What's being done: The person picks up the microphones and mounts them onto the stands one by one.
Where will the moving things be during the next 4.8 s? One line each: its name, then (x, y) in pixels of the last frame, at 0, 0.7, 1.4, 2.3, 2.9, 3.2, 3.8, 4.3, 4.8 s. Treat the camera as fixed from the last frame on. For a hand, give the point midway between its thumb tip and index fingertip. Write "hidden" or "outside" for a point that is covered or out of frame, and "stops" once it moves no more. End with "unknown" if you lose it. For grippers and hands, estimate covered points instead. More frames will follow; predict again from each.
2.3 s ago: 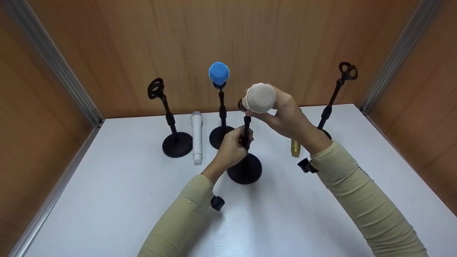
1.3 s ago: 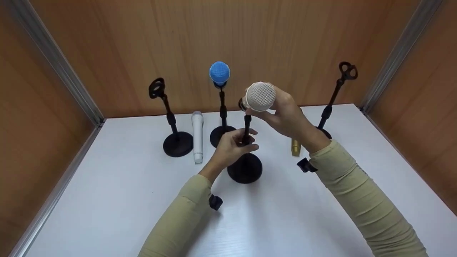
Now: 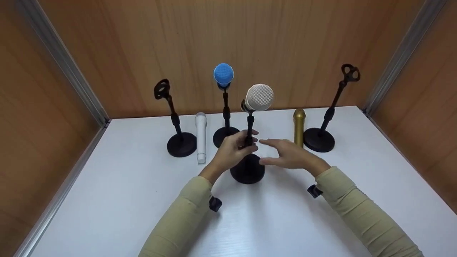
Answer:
right hand: (255, 150) (243, 170) (242, 172) (245, 171) stops

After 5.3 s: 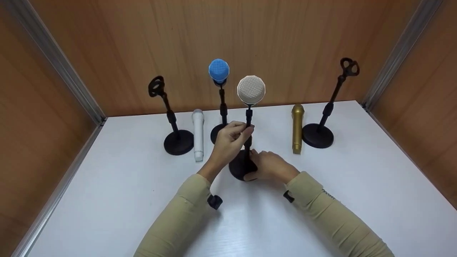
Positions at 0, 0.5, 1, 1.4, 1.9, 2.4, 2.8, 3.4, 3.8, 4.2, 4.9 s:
cream microphone: (251, 91) (254, 78) (250, 80) (253, 79) (254, 79) (254, 79) (253, 79) (255, 79) (254, 78) (257, 78) (251, 78)
left hand: (250, 130) (251, 124) (251, 117) (251, 116) (251, 116) (251, 116) (251, 117) (251, 117) (250, 118) (250, 119) (240, 140)
right hand: (244, 167) (244, 166) (245, 164) (244, 145) (243, 139) (241, 137) (240, 141) (240, 140) (241, 140) (242, 141) (246, 149)

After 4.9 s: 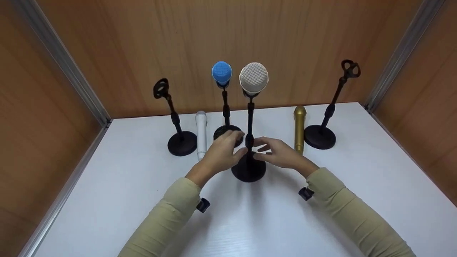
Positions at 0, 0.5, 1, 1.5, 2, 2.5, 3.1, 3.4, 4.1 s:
cream microphone: (253, 80) (254, 80) (254, 80) (261, 76) (274, 65) (276, 58) stops
black microphone stand: (249, 136) (249, 137) (250, 136) (255, 132) (264, 120) (267, 112) stops
left hand: (243, 141) (240, 168) (240, 169) (245, 164) (254, 150) (256, 142) (256, 139) (255, 140) (226, 139)
right hand: (248, 150) (251, 171) (250, 171) (256, 166) (263, 152) (265, 143) (264, 140) (266, 140) (290, 130)

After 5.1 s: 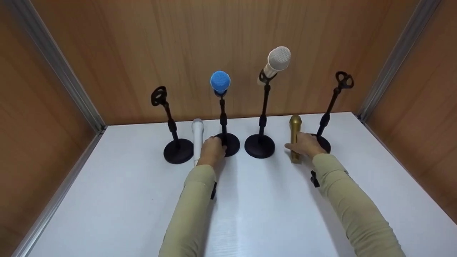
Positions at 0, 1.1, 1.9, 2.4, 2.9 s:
gold microphone: (296, 138) (295, 139) (292, 140) (288, 139) (283, 130)
right hand: (286, 145) (288, 146) (287, 146) (286, 140) (284, 130)

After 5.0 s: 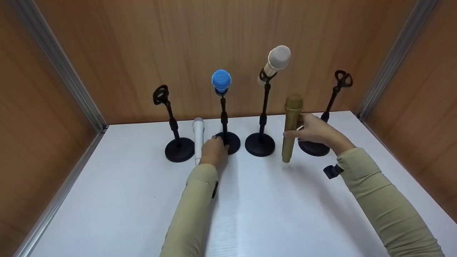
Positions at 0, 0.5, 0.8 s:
gold microphone: (291, 128) (293, 126) (300, 128)

